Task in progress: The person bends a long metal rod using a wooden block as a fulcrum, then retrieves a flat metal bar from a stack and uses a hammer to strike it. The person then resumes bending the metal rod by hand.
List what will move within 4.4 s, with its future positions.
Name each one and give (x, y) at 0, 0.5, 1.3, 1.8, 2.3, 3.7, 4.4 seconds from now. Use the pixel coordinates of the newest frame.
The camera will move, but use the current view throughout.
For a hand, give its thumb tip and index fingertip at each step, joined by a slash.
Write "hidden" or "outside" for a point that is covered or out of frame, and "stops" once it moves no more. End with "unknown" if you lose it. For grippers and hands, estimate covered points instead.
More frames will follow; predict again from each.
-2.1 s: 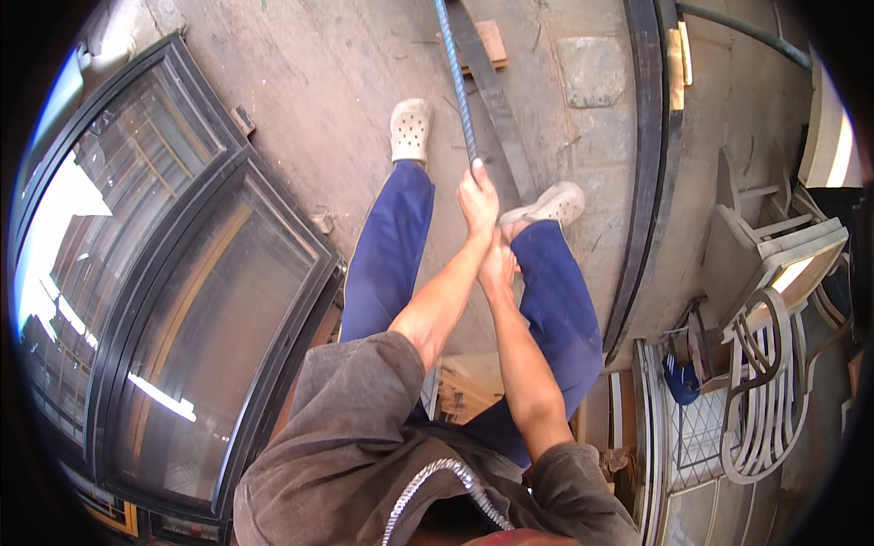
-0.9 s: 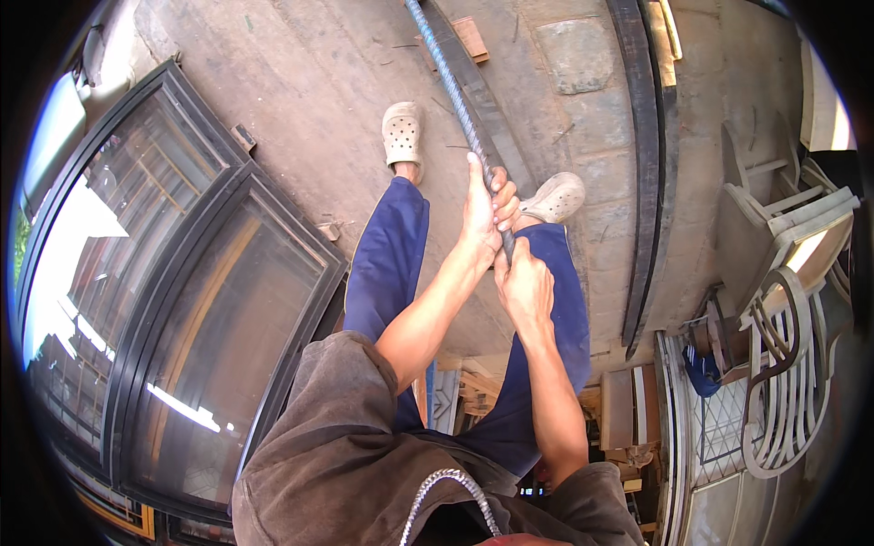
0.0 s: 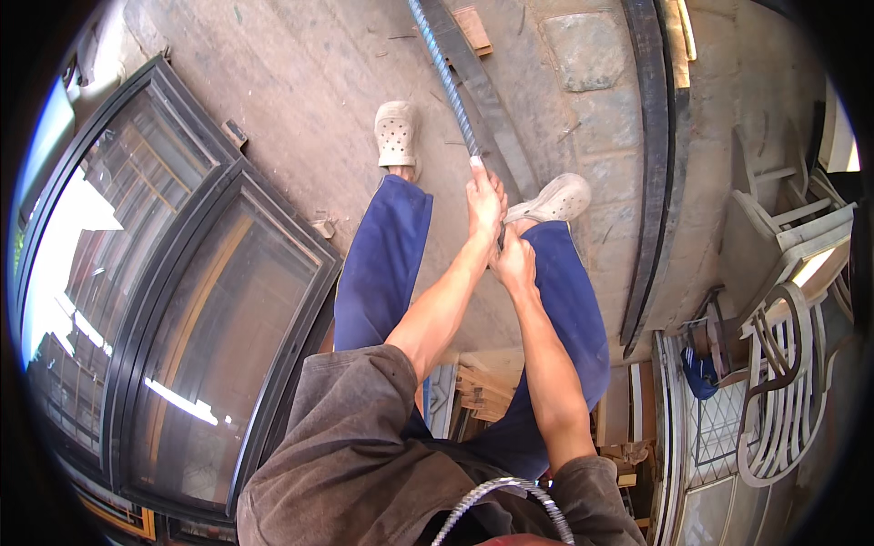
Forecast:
blue ribbed metal crowbar: (456, 104) (452, 91) (508, 94) (440, 189) (340, 213) (315, 195) (310, 186)
left hand: (470, 161)/(489, 191) (470, 153)/(493, 183) (512, 165)/(523, 195) (437, 282)/(441, 300) (342, 277)/(363, 293) (299, 313)/(303, 321) (278, 316)/(285, 321)
right hand: (487, 241)/(503, 237) (495, 227)/(508, 226) (505, 220)/(518, 214) (414, 339)/(432, 315) (335, 357)/(362, 333) (474, 89)/(497, 74) outside

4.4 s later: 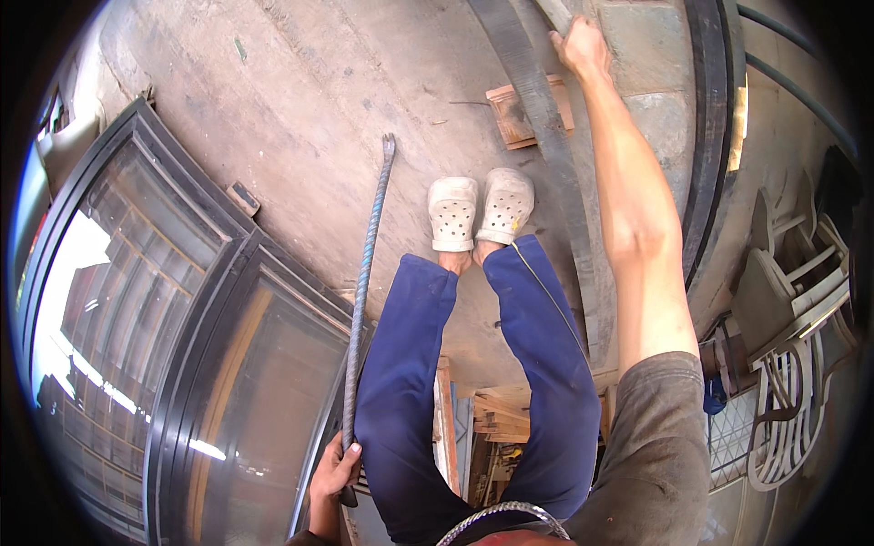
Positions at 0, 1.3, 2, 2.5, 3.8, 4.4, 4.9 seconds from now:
blue ribbed metal crowbar: (362, 287) (376, 305) (474, 415) (477, 359) (498, 431) (526, 477) (585, 530)
small pale wooden block: (557, 14) (490, 0) stops
left hand: (358, 442)/(361, 439) (377, 426)/(382, 442) (507, 510)/(527, 502) (539, 499)/(546, 501) (541, 537)/(537, 511) outside/(564, 488) outside
right hand: (554, 33)/(582, 25) (473, 96)/(528, 61) outside outside outside outside outside

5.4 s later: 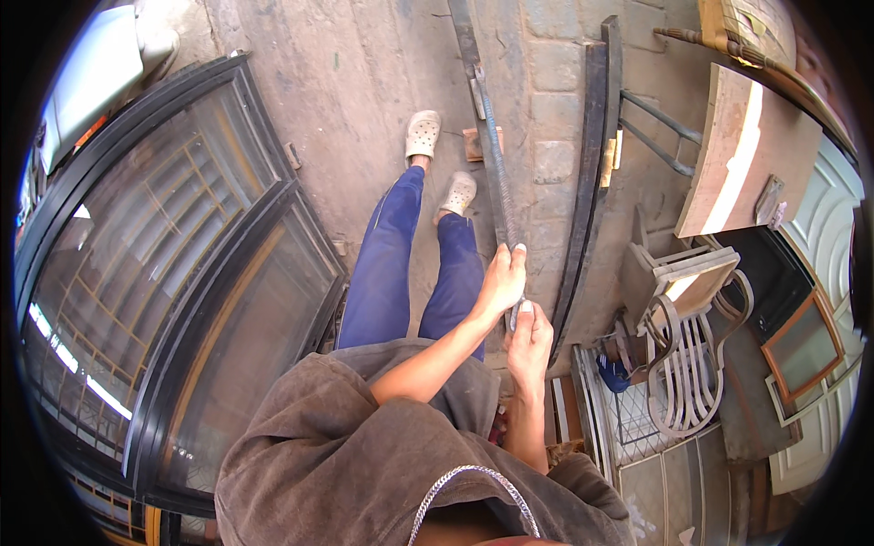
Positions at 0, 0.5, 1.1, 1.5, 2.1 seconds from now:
left hand: (516, 245)/(509, 256) (516, 252)/(509, 264) (517, 251)/(499, 250) (515, 260)/(494, 258) (520, 220)/(517, 232)
right hand: (528, 303)/(512, 313) (527, 307)/(512, 316) (528, 307)/(518, 309) (510, 308)/(518, 305) (526, 283)/(535, 294)

